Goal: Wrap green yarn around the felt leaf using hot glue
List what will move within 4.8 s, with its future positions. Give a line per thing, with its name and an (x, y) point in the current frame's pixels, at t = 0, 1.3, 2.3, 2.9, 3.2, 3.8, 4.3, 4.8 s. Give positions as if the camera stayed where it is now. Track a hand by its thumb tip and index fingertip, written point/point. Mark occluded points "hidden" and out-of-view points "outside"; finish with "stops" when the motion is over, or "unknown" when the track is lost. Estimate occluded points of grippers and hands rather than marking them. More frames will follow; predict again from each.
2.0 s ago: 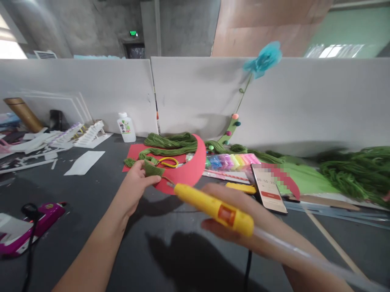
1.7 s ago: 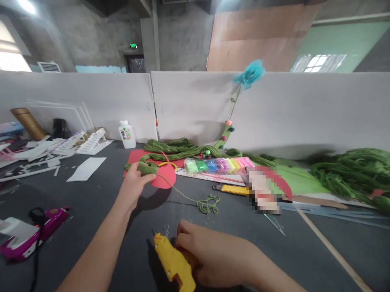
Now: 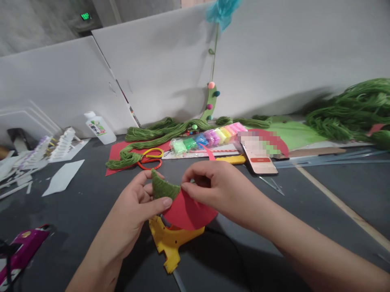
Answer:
red crescent cutout with green tip: (188, 213) (184, 215) (186, 214) (195, 193) (191, 185) (190, 167) (135, 154) (176, 228)
left hand: (176, 196)/(167, 179) (174, 194)/(156, 165) (166, 187)/(151, 163) (153, 175)/(154, 191) (166, 182)/(174, 185) (164, 180)/(168, 181) (117, 163)/(120, 166) (141, 192)/(141, 213)
right hand: (186, 184)/(186, 193) (188, 194)/(188, 198) (186, 186)/(187, 195) (198, 162)/(198, 171) (187, 176)/(186, 180) (180, 192)/(171, 190) (175, 206)/(167, 200) (205, 158)/(202, 162)

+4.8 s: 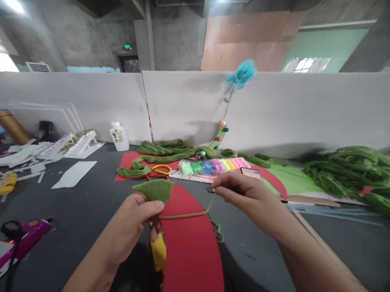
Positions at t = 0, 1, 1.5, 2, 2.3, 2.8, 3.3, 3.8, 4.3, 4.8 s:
red crescent cutout with green tip: (192, 239) (205, 247) (192, 240) (186, 242) (187, 241) (188, 240) (182, 249) (190, 243) (190, 247) (193, 244)
green yarn strand: (208, 213) (224, 239) (212, 226) (203, 227) (204, 224) (210, 217) (198, 216) (187, 214) (189, 213) (191, 211)
left hand: (166, 204)/(164, 221) (189, 214)/(191, 223) (183, 206)/(178, 220) (184, 207)/(181, 216) (187, 208)/(188, 213) (176, 200)/(174, 212) (182, 199)/(179, 213) (183, 201)/(184, 214) (185, 203)/(184, 217) (183, 204)/(181, 220)
right hand: (217, 186)/(213, 189) (198, 196)/(206, 207) (203, 199)/(204, 196) (190, 208)/(201, 206) (191, 207)/(202, 206) (204, 193)/(207, 196) (185, 219)/(182, 224) (195, 213)/(193, 221) (186, 221)/(183, 230) (198, 207)/(195, 213)

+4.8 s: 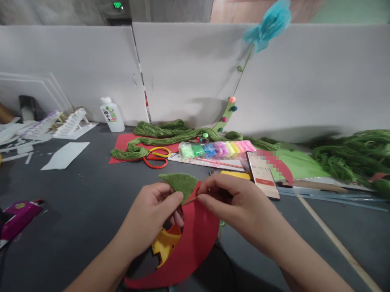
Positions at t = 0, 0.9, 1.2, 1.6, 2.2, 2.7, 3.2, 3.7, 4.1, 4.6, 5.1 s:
red crescent cutout with green tip: (195, 235) (200, 237) (198, 230) (195, 238) (191, 235) (191, 231) (188, 237) (185, 237) (188, 242) (185, 234) (166, 200)
green yarn strand: (194, 199) (227, 218) (229, 221) (230, 218) (232, 221) (234, 225) (231, 222) (230, 222) (232, 223) (226, 219) (203, 220)
left hand: (183, 190)/(181, 209) (189, 202)/(187, 213) (191, 197)/(184, 203) (188, 196)/(182, 204) (186, 190)/(185, 196) (188, 191)/(185, 196) (187, 192)/(184, 197) (187, 192)/(184, 200) (185, 196)/(181, 201) (183, 190)/(179, 197) (163, 172)/(161, 175)
right hand: (202, 195)/(199, 201) (209, 192)/(211, 202) (211, 189)/(214, 198) (211, 188)/(214, 197) (210, 186)/(214, 193) (207, 186)/(212, 194) (208, 186)/(209, 195) (207, 190)/(206, 193) (206, 191)/(209, 193) (206, 184)/(206, 188) (204, 210)/(202, 219)

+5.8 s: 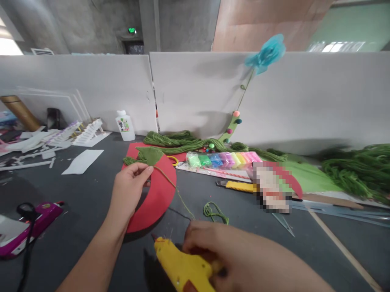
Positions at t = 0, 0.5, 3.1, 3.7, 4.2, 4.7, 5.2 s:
yellow hot glue gun: (183, 268) (225, 202) hidden (223, 203) (190, 255) (224, 262) (224, 262)
red crescent cutout with green tip: (158, 195) (176, 213) (177, 216) (177, 218) (154, 194) (170, 206) (186, 234)
green yarn strand: (210, 212) (210, 212) (210, 212) (210, 212) (210, 212) (191, 218) (209, 209)
left hand: (155, 166)/(154, 169) (172, 176)/(170, 181) (174, 179)/(171, 184) (173, 178)/(171, 183) (151, 165)/(150, 168) (167, 174)/(166, 179) (191, 195)/(190, 202)
right hand: (203, 281)/(190, 263) (204, 205)/(212, 212) unknown

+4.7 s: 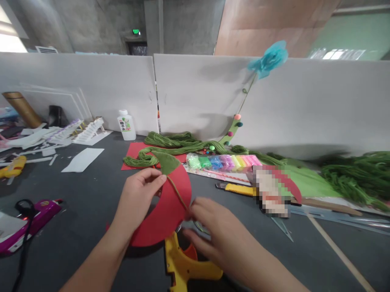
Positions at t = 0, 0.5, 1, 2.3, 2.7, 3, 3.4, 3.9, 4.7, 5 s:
red crescent cutout with green tip: (169, 207) (185, 235) (192, 237) (197, 244) (195, 255) (194, 258) (193, 261) (197, 263) (193, 265) (178, 247)
green yarn strand: (190, 219) (210, 210) (227, 230) (229, 235) (228, 236) (227, 238) (227, 241) (226, 245) (225, 241) (210, 214)
left hand: (167, 174)/(166, 179) (191, 196)/(190, 203) (191, 199)/(189, 204) (194, 207)/(193, 216) (197, 205)/(207, 204) (197, 211)/(207, 209) (198, 220)/(198, 223) (196, 228)/(196, 228) (189, 223)/(192, 225) unknown
right hand: (191, 233)/(188, 229) (204, 202)/(209, 210) (214, 197)/(216, 201) (215, 205)/(217, 214) (211, 210)/(213, 217) (211, 212)/(213, 221) (209, 217)/(212, 225) (211, 219)/(216, 228) (208, 219)/(209, 223) (215, 213)/(203, 206)

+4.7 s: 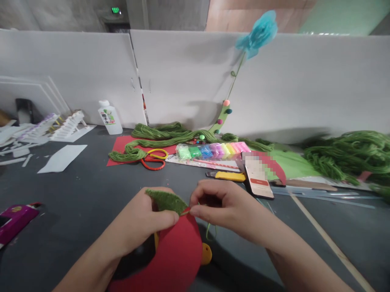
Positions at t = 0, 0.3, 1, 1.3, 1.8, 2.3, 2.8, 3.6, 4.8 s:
yellow hot glue gun: (206, 254) (206, 254) (169, 258) (199, 235) (207, 192) (200, 195) (202, 194) (201, 194) (214, 182)
red crescent cutout with green tip: (177, 258) (163, 240) (142, 213) (137, 200) (155, 218) (157, 220) (158, 222) (158, 222) (157, 227)
green yarn strand: (209, 230) (194, 204) (188, 209) stops
right hand: (193, 209)/(194, 213) (200, 202)/(188, 196) (190, 258)/(176, 248) (216, 245)/(199, 230) (197, 202)/(205, 206) (195, 203)/(190, 206) (193, 207)/(198, 214) (192, 206)/(195, 211) (199, 191)/(202, 193)

